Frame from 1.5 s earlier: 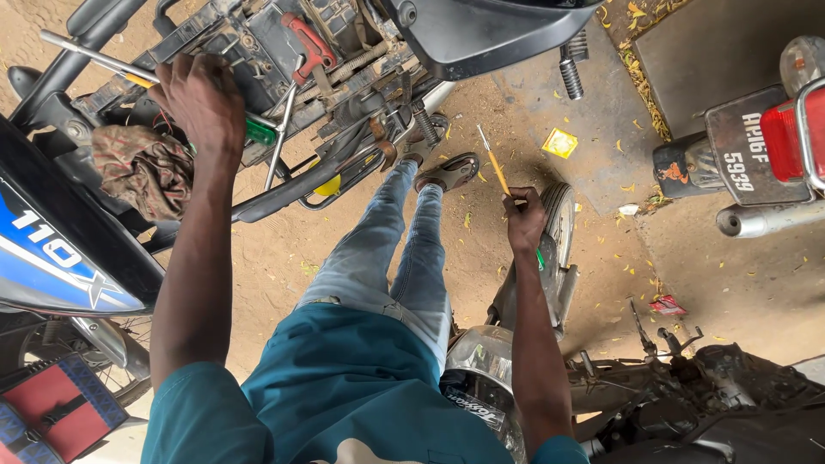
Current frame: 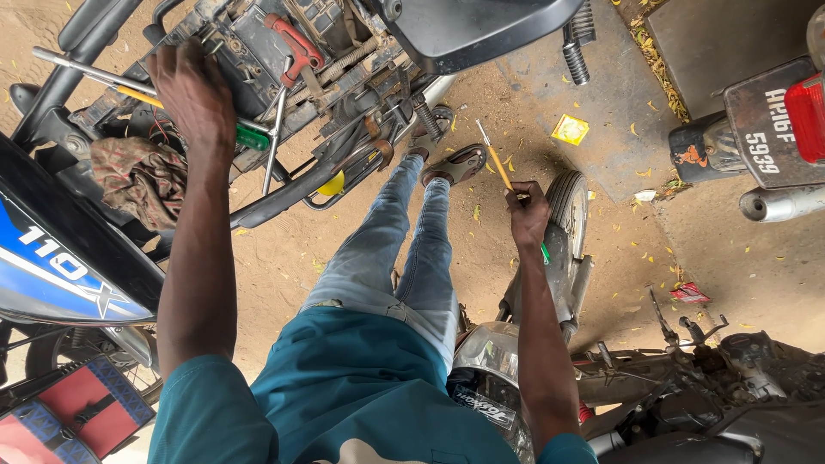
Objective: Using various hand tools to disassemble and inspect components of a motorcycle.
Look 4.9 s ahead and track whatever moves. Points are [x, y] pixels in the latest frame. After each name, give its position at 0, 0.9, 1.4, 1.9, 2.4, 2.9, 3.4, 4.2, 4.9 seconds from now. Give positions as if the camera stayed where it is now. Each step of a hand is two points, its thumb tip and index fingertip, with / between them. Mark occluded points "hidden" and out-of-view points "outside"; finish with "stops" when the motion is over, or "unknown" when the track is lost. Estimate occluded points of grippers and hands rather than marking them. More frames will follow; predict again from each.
long screwdriver with yellow shaft and green handle: [512, 191] [510, 191] [510, 191] [509, 191] [506, 191] [507, 193] [525, 196] [531, 173] [529, 166]
small silver bolt: hidden [221, 70] [224, 67] [224, 63] [230, 76] [235, 88] stops
left hand: [205, 61]/[198, 47] [207, 74]/[216, 63] [216, 81]/[216, 62] [219, 73]/[219, 60] [223, 72]/[219, 56] [193, 52]/[204, 47] [362, 145]/[365, 134] [506, 96]/[512, 94] [502, 78]/[503, 71]
right hand: [506, 191]/[513, 187] [504, 189]/[511, 187] [504, 189]/[511, 187] [503, 191]/[509, 187] [501, 191]/[509, 188] [502, 192]/[509, 189] [523, 196]/[523, 193] [543, 201]/[545, 191] [542, 189]/[544, 180]

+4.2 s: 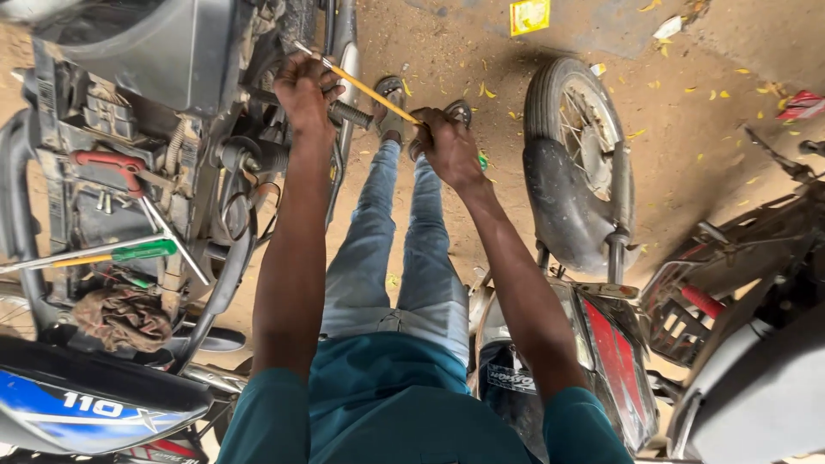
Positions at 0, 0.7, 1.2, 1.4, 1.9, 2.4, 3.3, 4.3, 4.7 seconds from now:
left hand: [317, 56]/[319, 50] [304, 43]/[304, 36] [305, 45]/[305, 38] [307, 46]/[313, 43] [301, 46]/[309, 42] [297, 46]/[304, 43] [295, 48]/[307, 46] [291, 47]/[299, 37] [312, 50]/[319, 54]
right hand: [420, 126]/[417, 115] [412, 116]/[410, 105] [415, 115]/[414, 101] [414, 114]/[412, 101] [453, 138]/[452, 137] [450, 138]/[466, 123] [449, 127]/[458, 123] [442, 132]/[446, 129] [438, 130]/[440, 127]

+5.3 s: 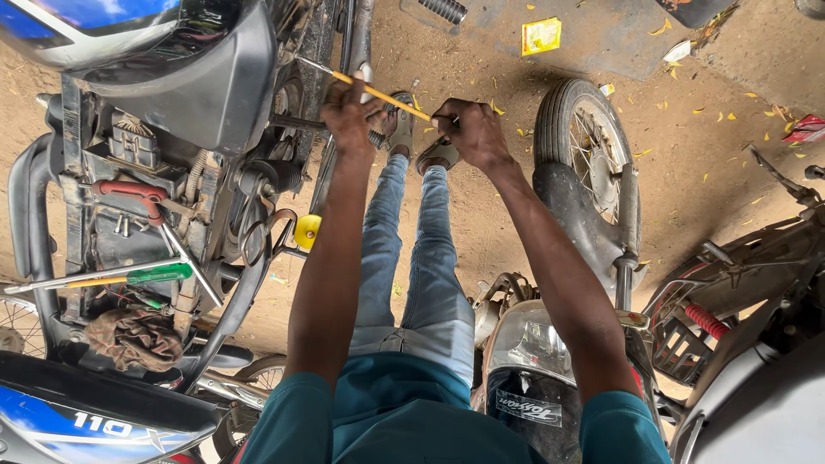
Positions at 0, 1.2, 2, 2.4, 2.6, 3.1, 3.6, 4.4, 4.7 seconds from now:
long screwdriver with yellow shaft and green handle: [393, 102] [404, 104] [400, 99] [406, 98] [409, 101] [408, 104] [408, 106] [419, 102] [423, 101]
left hand: [356, 78]/[357, 78] [391, 86]/[390, 87] [387, 90]/[389, 82] [302, 58]/[309, 49] [301, 52]/[305, 47] [299, 59]/[306, 48] [301, 57]/[304, 51] [324, 61]/[324, 52] [323, 56]/[328, 51]
right hand: [437, 123]/[439, 124] [428, 113]/[428, 111] [425, 105]/[424, 114] [422, 105]/[424, 105] [422, 106]/[426, 101] [415, 106]/[418, 102] [410, 108]/[413, 103] [427, 102]/[414, 94] [422, 103]/[423, 98]

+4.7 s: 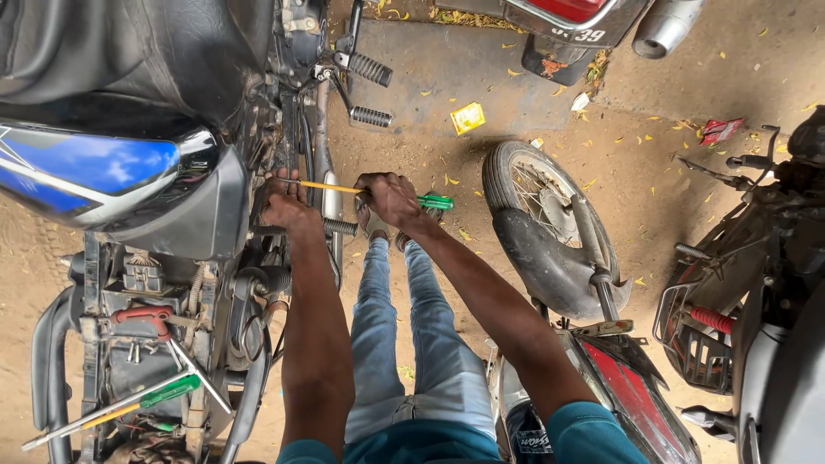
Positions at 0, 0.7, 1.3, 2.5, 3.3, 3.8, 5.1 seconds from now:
long screwdriver with yellow shaft and green handle: [361, 192] [363, 195] [365, 200] [366, 197] [364, 204] [365, 203] [409, 211]
left hand: [270, 179]/[273, 174] [273, 181]/[276, 176] [273, 181]/[280, 178] [277, 179]/[286, 175] [271, 178]/[283, 173] [272, 180]/[281, 175] [320, 197]/[321, 188]
right hand: [360, 194]/[361, 190] [365, 194]/[363, 195] [364, 199]/[362, 197] [364, 199]/[361, 195] [362, 207]/[363, 206] [361, 202]/[360, 199] [423, 220]/[407, 208]

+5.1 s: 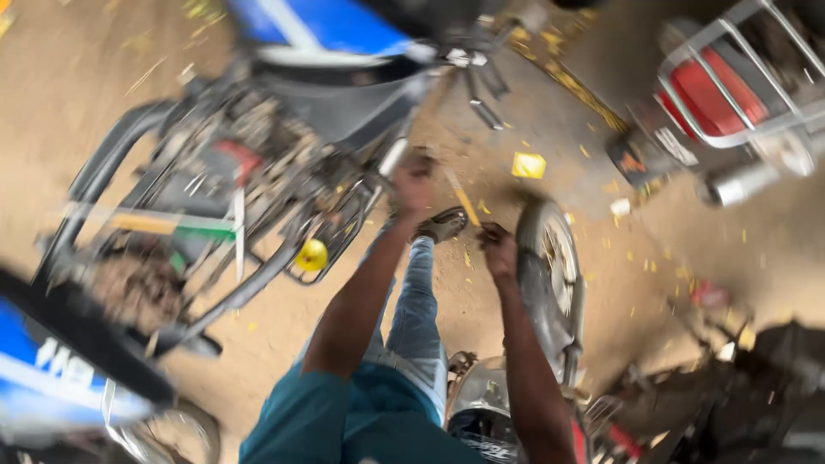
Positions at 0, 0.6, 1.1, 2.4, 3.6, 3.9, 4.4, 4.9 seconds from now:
long screwdriver with yellow shaft and green handle: [478, 227] [477, 220] [480, 226] [477, 228] [475, 229] [474, 228] [478, 228] [489, 212]
left hand: [422, 170]/[427, 162] [313, 225]/[315, 214] [180, 199]/[179, 197] [183, 195]/[176, 190] [167, 190]/[174, 183] [170, 188]/[178, 180] [153, 181]/[146, 168] [430, 188]/[429, 175]
right hand: [485, 242]/[479, 224] [480, 222]/[478, 221] [482, 228]/[480, 225] [477, 231]/[476, 226] [476, 233]/[474, 227] [475, 232]/[473, 227] [477, 228]/[476, 224] [492, 218]/[491, 211]

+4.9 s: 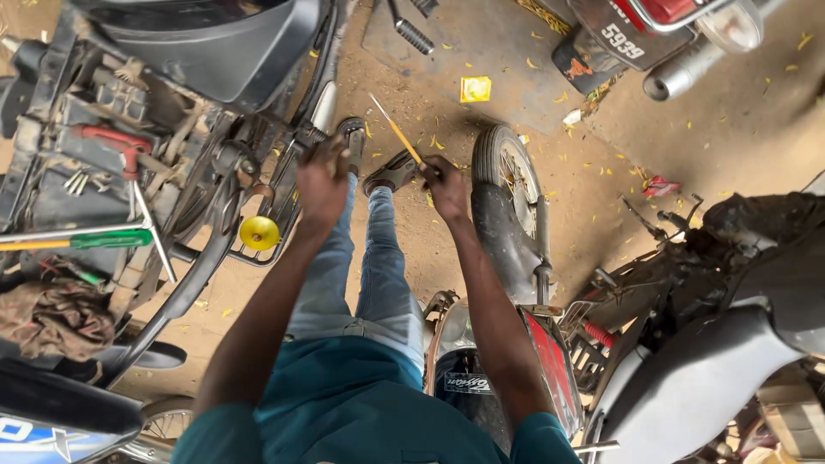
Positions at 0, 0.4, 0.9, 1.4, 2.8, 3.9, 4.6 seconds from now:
long screwdriver with yellow shaft and green handle: [420, 162] [417, 142] [410, 105] [404, 102] [412, 100] [415, 97] [414, 115]
left hand: [345, 150]/[340, 136] [377, 80]/[383, 85] [358, 46]/[355, 30] [353, 50]/[346, 34] [363, 51]/[347, 30] [346, 49]/[358, 43] [332, 49]/[340, 42]
right hand: [424, 167]/[422, 161] [426, 152]/[424, 145] [455, 153]/[450, 135] [457, 150]/[449, 131] [461, 151]/[454, 129] [466, 137]/[469, 136] [465, 144]/[461, 132]

